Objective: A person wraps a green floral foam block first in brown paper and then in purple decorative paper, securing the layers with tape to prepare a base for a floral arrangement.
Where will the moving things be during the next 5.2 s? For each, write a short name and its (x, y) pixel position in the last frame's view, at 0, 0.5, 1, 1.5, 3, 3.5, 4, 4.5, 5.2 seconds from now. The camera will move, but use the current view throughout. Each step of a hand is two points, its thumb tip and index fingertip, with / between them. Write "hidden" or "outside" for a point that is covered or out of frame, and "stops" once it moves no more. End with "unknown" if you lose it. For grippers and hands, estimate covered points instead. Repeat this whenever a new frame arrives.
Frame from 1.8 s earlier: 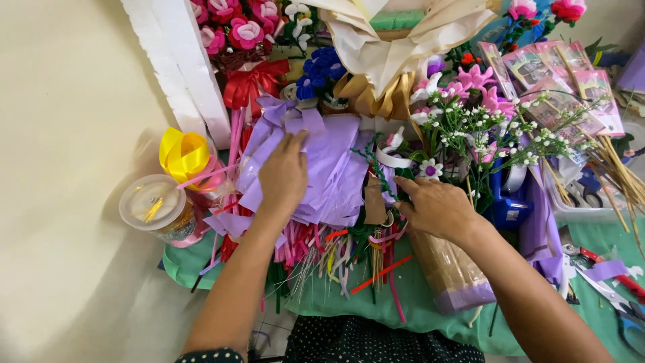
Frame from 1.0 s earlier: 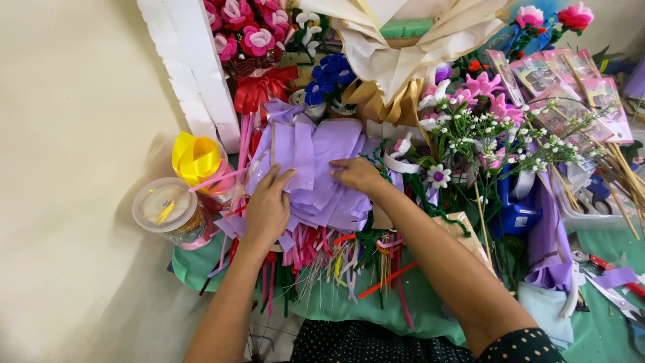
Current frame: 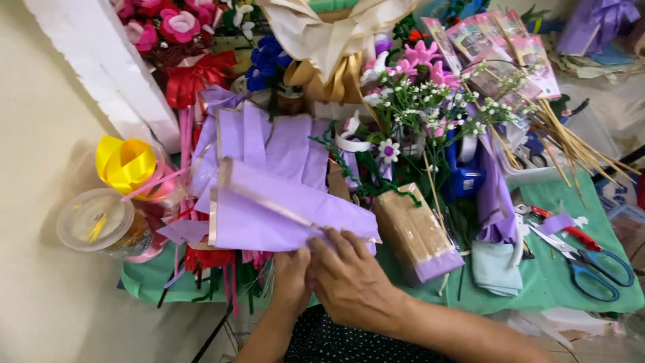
purple paper sheet with gold trim: (287, 214) (266, 214) (285, 233) (390, 263) (314, 224) (291, 217) (309, 207) (325, 195) (272, 188)
foam block wrapped in brown paper: (418, 234) (408, 228) (446, 232) (464, 203) (396, 229) (398, 236) (397, 233) (408, 227) (394, 233)
left hand: (308, 244)/(314, 226) (269, 231)/(267, 221) (283, 245)/(284, 235) (378, 255)/(386, 249) (307, 227)/(313, 218) (284, 228)/(286, 214) (298, 214)/(303, 207) (317, 201)/(318, 192) (309, 223)/(307, 221)
right hand: (307, 281)/(304, 250) (391, 261)/(412, 214) (482, 241)/(464, 203) (508, 215)/(495, 208) (384, 285)/(386, 239) (432, 236)/(438, 209) (407, 247)/(410, 217) (380, 251)/(377, 232) (385, 251)/(399, 206)

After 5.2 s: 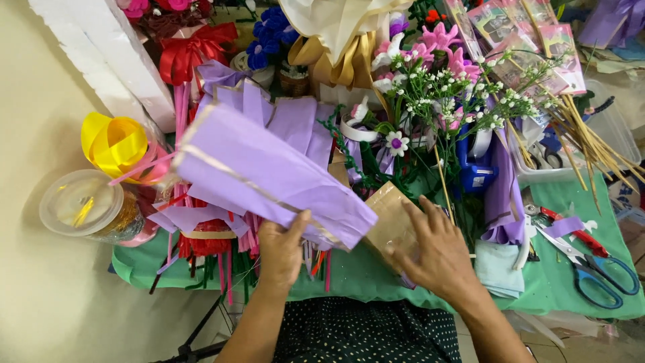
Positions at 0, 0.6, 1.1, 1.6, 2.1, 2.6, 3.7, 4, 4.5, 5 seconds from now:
purple paper sheet with gold trim: (270, 176) (228, 179) (247, 179) (275, 168) (324, 161) (341, 156) (274, 146) (283, 152) (297, 150) (299, 152)
foam block wrapped in brown paper: (398, 230) (424, 234) (387, 243) (399, 238) (405, 235) stops
left hand: (309, 214)/(307, 212) (285, 209)/(278, 198) (300, 210)/(282, 190) (320, 204)/(307, 185) (367, 211)/(359, 192) (398, 230)/(395, 196) (287, 171)/(240, 150) (282, 182)/(245, 152) (307, 178)/(272, 147) (294, 199)/(256, 164)
right hand: (386, 248)/(404, 201) (465, 241)/(438, 230) (421, 233)/(405, 238) (403, 223)/(415, 195) (421, 226)/(415, 181) (484, 201)/(470, 180) (515, 240)/(501, 221) (583, 250)/(575, 225) (524, 237)/(514, 213) (520, 154)/(521, 136)

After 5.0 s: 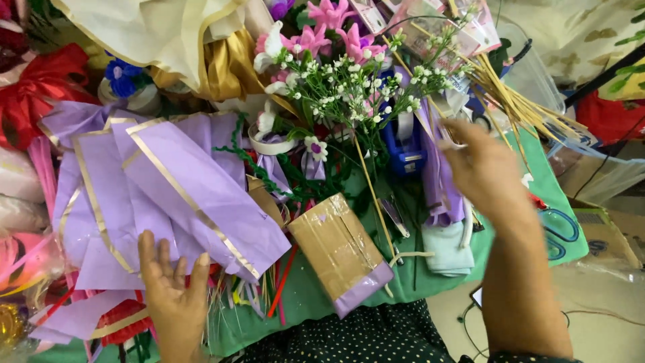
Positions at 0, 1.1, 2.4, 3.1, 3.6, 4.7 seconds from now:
purple paper sheet with gold trim: (202, 197) (202, 197) (202, 197) (202, 197) (202, 192) (322, 163)
foam block wrapped in brown paper: (340, 255) (340, 255) (328, 265) (295, 333) stops
white tape roll: (272, 140) (272, 140) (263, 126) (329, 163) (362, 172) hidden
left hand: (204, 262)/(144, 235) (282, 280)/(238, 242) (364, 327)/(364, 278) (319, 281)/(313, 263) (264, 261)/(253, 227) (315, 301)/(305, 261)
right hand: (440, 147)/(439, 123) (463, 223)/(471, 206) (278, 119)/(275, 128) (343, 175)/(342, 183) (368, 199)/(373, 195) (326, 225)/(321, 214)

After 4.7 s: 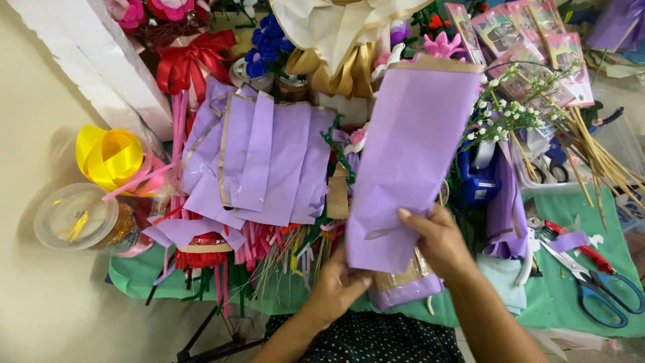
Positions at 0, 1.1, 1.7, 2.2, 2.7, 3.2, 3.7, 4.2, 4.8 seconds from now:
purple paper sheet with gold trim: (408, 161) (378, 188) (379, 170) (376, 182) (372, 175) (373, 176) (368, 175) stops
left hand: (371, 281)/(368, 245) (372, 195)/(373, 188) (365, 194)/(356, 168) (374, 220)/(352, 187) (372, 216)/(343, 183) (384, 242)/(344, 185) (384, 239)/(362, 189) (381, 240)/(376, 206) (380, 243)/(375, 206)
right hand: (400, 214)/(395, 205) (417, 236)/(407, 197) (420, 216)/(410, 184) (416, 228)/(406, 196) (410, 218)/(402, 189) (408, 219)/(410, 187) (404, 214)/(408, 183) (386, 244)/(396, 215) (368, 245)/(384, 209)

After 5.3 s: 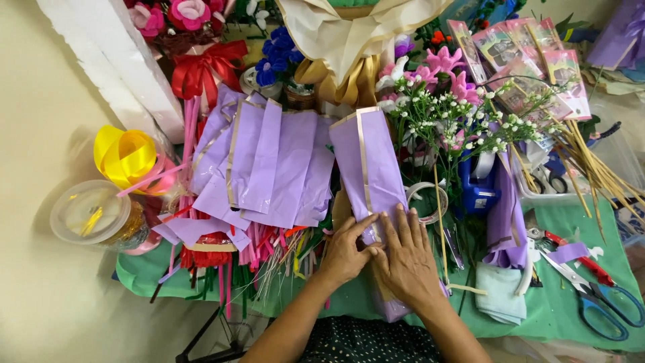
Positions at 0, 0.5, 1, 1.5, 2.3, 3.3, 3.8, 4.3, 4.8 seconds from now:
purple paper sheet with gold trim: (370, 182) (370, 182) (369, 182) (370, 181) (374, 182) (339, 166) (271, 157) (264, 154) (259, 161)
foam block wrapped in brown paper: (391, 272) (391, 272) (391, 272) (391, 272) (391, 272) (401, 264) stops
left hand: (381, 244)/(376, 212) (382, 244)/(378, 212) (383, 245)/(378, 212) (382, 245)/(378, 213) (377, 241)/(379, 212) (357, 256)/(353, 216) (294, 195)/(283, 173) (283, 201)/(258, 165) (267, 203)/(236, 175)
right hand: (375, 249)/(383, 213) (373, 249)/(384, 214) (373, 249)/(384, 214) (373, 249)/(384, 215) (447, 244)/(424, 216) (427, 271)/(420, 242) (440, 266)/(434, 243) (443, 259)/(435, 240) (472, 249)/(467, 239)

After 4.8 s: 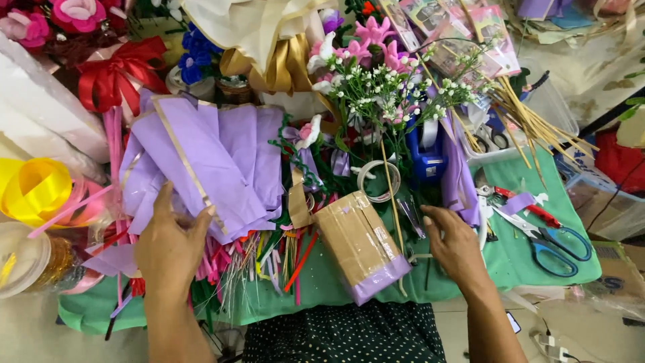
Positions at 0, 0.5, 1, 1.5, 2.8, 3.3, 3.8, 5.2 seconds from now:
white tape roll: (379, 180) (379, 180) (377, 172) (354, 187) (348, 264) (345, 267) (348, 272) (356, 252)
left hand: (208, 212)/(167, 188) (362, 197)/(353, 168) (367, 166)/(366, 161) (338, 174)/(342, 165) (341, 262)/(345, 258) (340, 266)/(342, 266) (352, 275)/(350, 272) (357, 249)/(364, 220)
right hand: (426, 218)/(421, 209) (395, 206)/(387, 178) (414, 200)/(400, 178) (395, 206)/(391, 181) (368, 272)/(353, 242) (365, 278)/(349, 248) (369, 285)/(350, 253) (360, 213)/(361, 214)

